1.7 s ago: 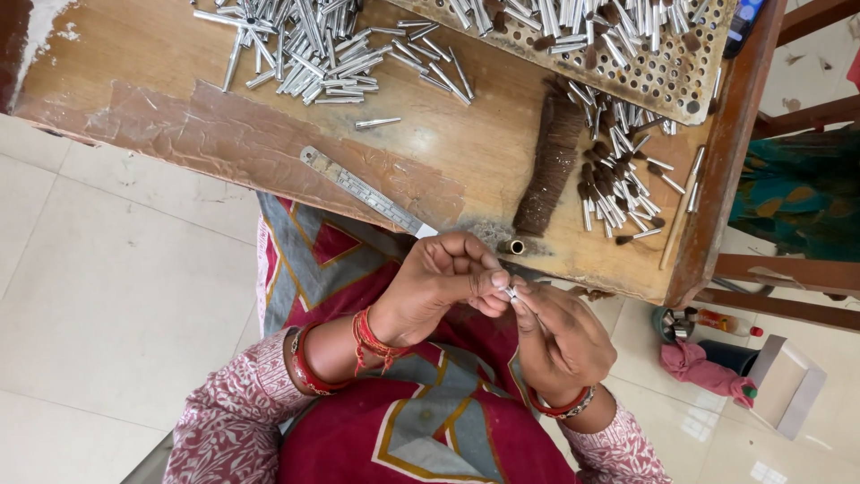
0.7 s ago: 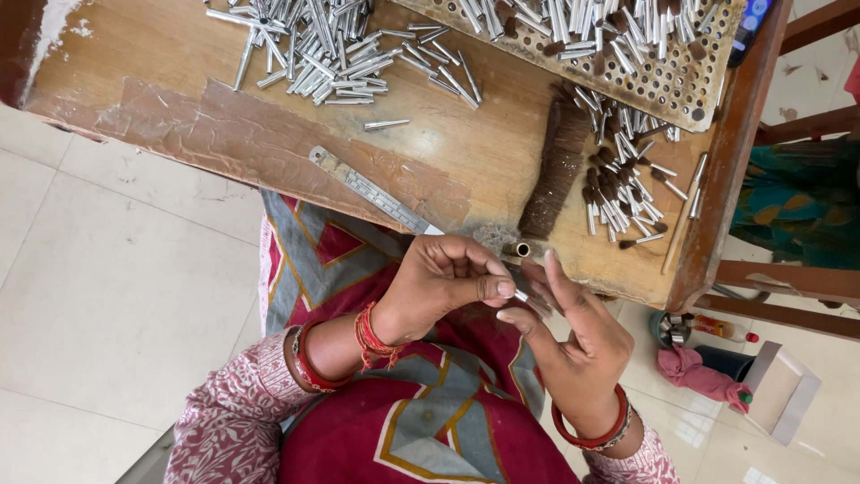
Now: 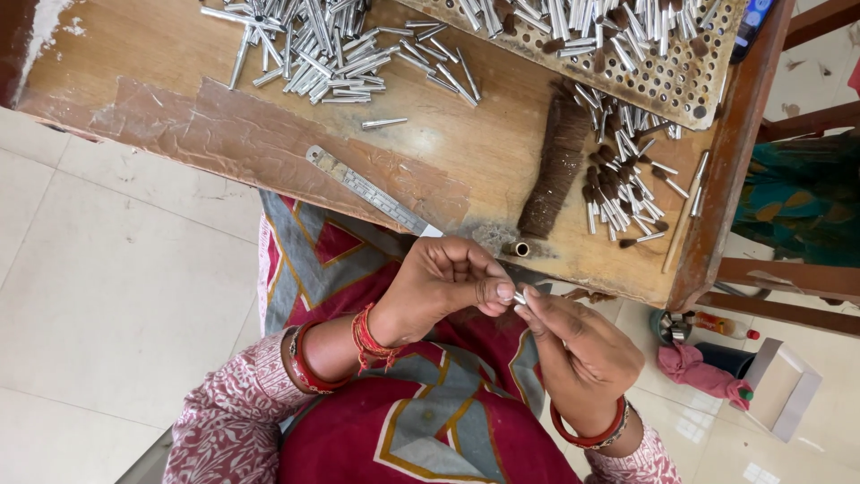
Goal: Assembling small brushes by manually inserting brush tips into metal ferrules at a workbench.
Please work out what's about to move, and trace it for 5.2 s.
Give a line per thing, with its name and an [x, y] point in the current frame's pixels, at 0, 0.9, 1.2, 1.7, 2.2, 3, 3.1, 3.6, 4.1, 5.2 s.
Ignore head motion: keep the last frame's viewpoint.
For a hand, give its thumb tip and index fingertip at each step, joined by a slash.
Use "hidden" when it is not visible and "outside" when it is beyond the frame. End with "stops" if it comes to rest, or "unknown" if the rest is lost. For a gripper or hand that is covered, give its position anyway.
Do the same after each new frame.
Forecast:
silver ferrule with brown bristles: [519, 298] [515, 288] [504, 281] [487, 233] [470, 214] [483, 215] [487, 221] [500, 239] [504, 238] [522, 268]
thin wooden stick with metal tip: [685, 210] [685, 210] [685, 210] [697, 191] [692, 177] [562, 277] [545, 287] [536, 285] [676, 214] [680, 222]
left hand: [499, 288]/[502, 279] [493, 287]/[491, 276] [492, 289]/[499, 268] [480, 236]/[484, 229] [463, 219]/[461, 209] [475, 222]/[475, 210] [478, 228]/[477, 215] [496, 252]/[491, 243] [499, 257]/[503, 236] [510, 284]/[513, 266]
right hand: [530, 311]/[536, 289] [514, 322]/[547, 277] [519, 294]/[532, 279] [685, 211]/[699, 200] [691, 201]/[699, 200] [571, 298]/[570, 262] [552, 300]/[547, 268] [541, 297]/[539, 268] [674, 256]/[681, 215] [533, 276]/[533, 264]

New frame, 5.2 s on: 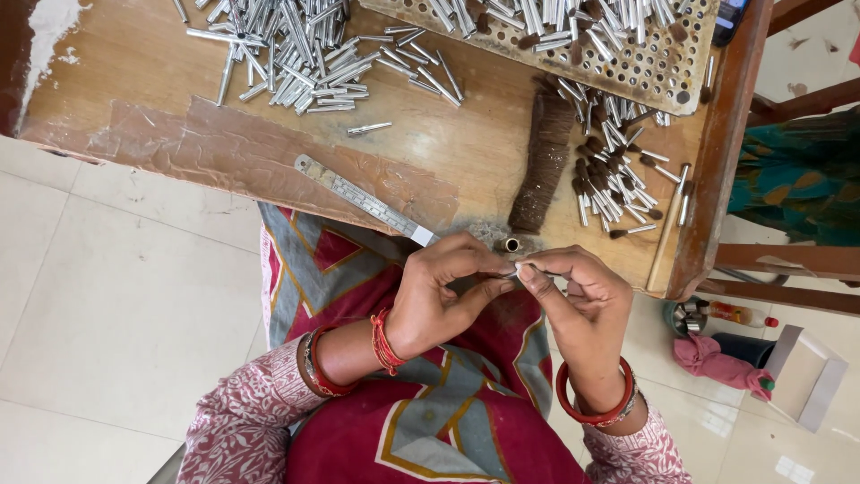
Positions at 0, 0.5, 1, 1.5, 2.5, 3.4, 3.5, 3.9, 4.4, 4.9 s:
silver ferrule with brown bristles: [516, 269] [505, 274] [464, 257] [462, 257] [486, 273] [591, 238] [641, 206] hidden hidden hidden
left hand: [504, 285]/[506, 267] [487, 312]/[495, 296] [411, 259]/[413, 233] [403, 251]/[413, 224] [476, 287]/[475, 267] [515, 250]/[511, 239] [526, 226]/[528, 213] [540, 209]/[541, 203] [542, 206]/[544, 203] [541, 222]/[544, 201]
right hand: [528, 276]/[528, 264] [514, 286]/[514, 280] [476, 274]/[473, 253] [475, 274]/[469, 252] [502, 285]/[502, 273] [603, 237]/[608, 231] [641, 207]/[646, 204] [574, 265]/[548, 235] [575, 262]/[548, 234] [557, 252]/[553, 234]

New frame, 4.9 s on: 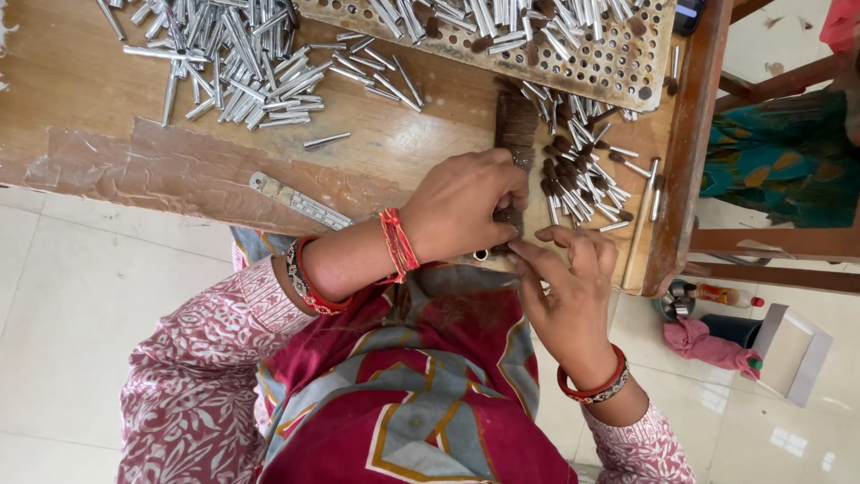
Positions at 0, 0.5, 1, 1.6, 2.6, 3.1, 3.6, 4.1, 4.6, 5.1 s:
tuft of brown bristles: [505, 246] [513, 249] [501, 259] [477, 269] [493, 305] [504, 267] [496, 264] [488, 270] [491, 260] [490, 254]
small brass cylinder mould: [481, 254] [481, 254] [481, 254] [481, 254] [481, 254] [492, 265] [495, 265] [487, 271] [491, 260] [491, 254]
left hand: [506, 231]/[507, 210] [502, 230]/[509, 217] [513, 214]/[520, 200] [461, 279]/[454, 265] [483, 306]/[483, 306] [476, 271]/[485, 254] [474, 276]/[488, 257] [473, 285]/[482, 229] [436, 245]/[440, 209] [311, 157]/[310, 144]
right hand: [524, 260]/[518, 242] [526, 264]/[514, 248] [511, 269]/[511, 258] [504, 282]/[501, 273] [501, 313]/[501, 300] [515, 272]/[515, 262] [498, 277]/[504, 248] [489, 295]/[492, 258] [494, 271]/[498, 252] [487, 266]/[490, 248]

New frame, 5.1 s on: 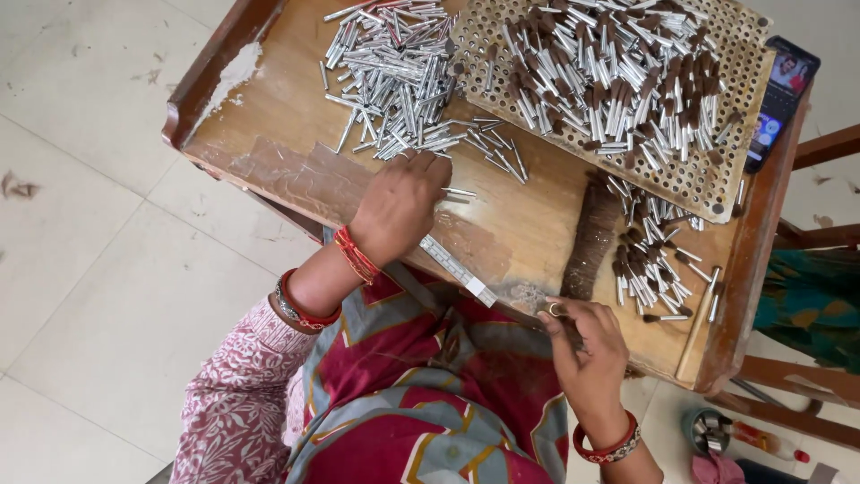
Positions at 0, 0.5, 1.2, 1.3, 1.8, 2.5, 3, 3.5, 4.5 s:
tuft of brown bristles: [555, 309] [558, 309] [559, 316] [561, 311] [561, 311] [556, 307] [552, 309] [569, 322] [538, 348]
silver metal ferrule: [453, 200] [401, 178] hidden hidden hidden hidden hidden hidden [531, 336]
left hand: [432, 197]/[435, 187] [460, 210]/[461, 195] [547, 321]/[536, 301] [551, 325]/[541, 303] [556, 326]/[547, 302] [544, 318]/[545, 303] [543, 324]/[543, 308] [542, 340]/[542, 327] [527, 333]/[528, 335]
right hand: [550, 318]/[556, 303] [554, 314]/[566, 298] [556, 322]/[564, 307] [552, 324]/[557, 303] [559, 329]/[559, 300] [553, 335]/[558, 302] [553, 321]/[556, 304] [582, 332]/[582, 320] [550, 363]/[546, 351]

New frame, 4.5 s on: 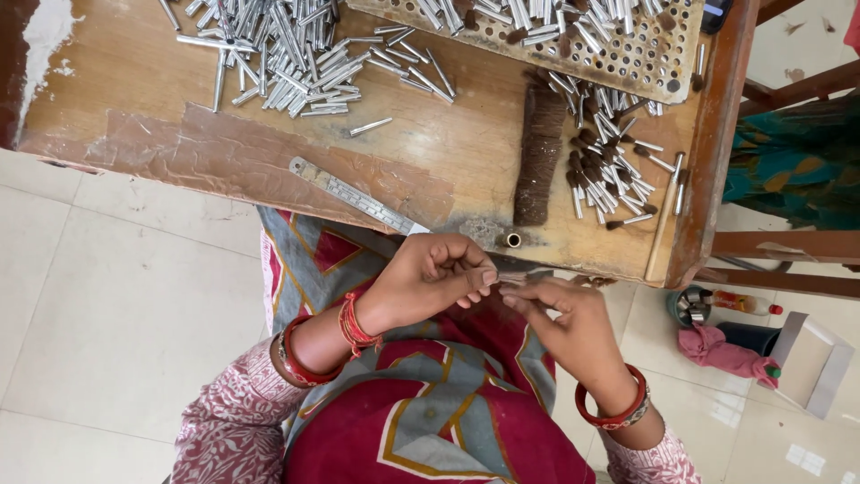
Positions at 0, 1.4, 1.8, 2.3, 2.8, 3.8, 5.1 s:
silver metal ferrule: hidden hidden [484, 262] [510, 287] [505, 289] [503, 281] [511, 275]
left hand: [486, 277]/[489, 277] [319, 105]/[314, 101] [484, 264]/[500, 239] [492, 272]/[499, 268] [491, 272]/[493, 272] [487, 268]/[490, 264] [487, 272]/[489, 262]
right hand: [520, 298]/[515, 286] [525, 284]/[525, 270] [526, 287]/[526, 274] [534, 297]/[536, 285] [517, 294]/[521, 282] [517, 294]/[516, 269] [505, 309]/[531, 269]

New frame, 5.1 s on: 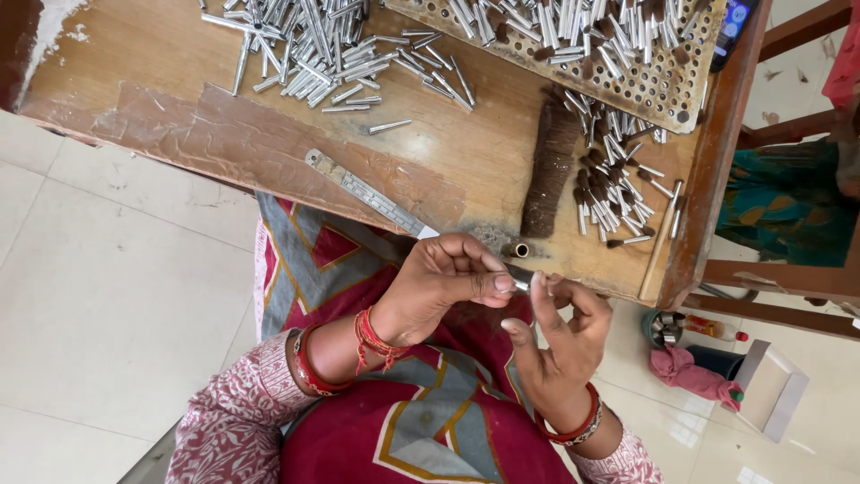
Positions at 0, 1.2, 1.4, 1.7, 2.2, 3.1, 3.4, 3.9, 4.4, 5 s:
thin wooden stick with metal tip: [660, 238] [694, 220] [588, 260] [536, 272] [561, 270] [670, 241] stops
silver metal ferrule: [520, 285] [479, 219] [482, 211] [494, 218] [497, 209] [522, 281] [523, 281] [508, 281] [471, 261] [469, 262]
left hand: [497, 280]/[498, 270] [466, 221]/[469, 209] [468, 213]/[469, 200] [481, 220]/[482, 209] [493, 230]/[491, 215] [515, 294]/[513, 283] [512, 297]/[512, 283] [492, 307]/[485, 285] [407, 248]/[418, 221] [408, 251]/[422, 226]
right hand: [510, 318]/[540, 280] [679, 244]/[709, 219] [591, 284]/[599, 270] [552, 300]/[545, 267] [568, 296]/[568, 267] [531, 287]/[532, 275] [533, 286]/[533, 276] [509, 296]/[508, 289] [482, 279]/[481, 257] [478, 279]/[477, 257]

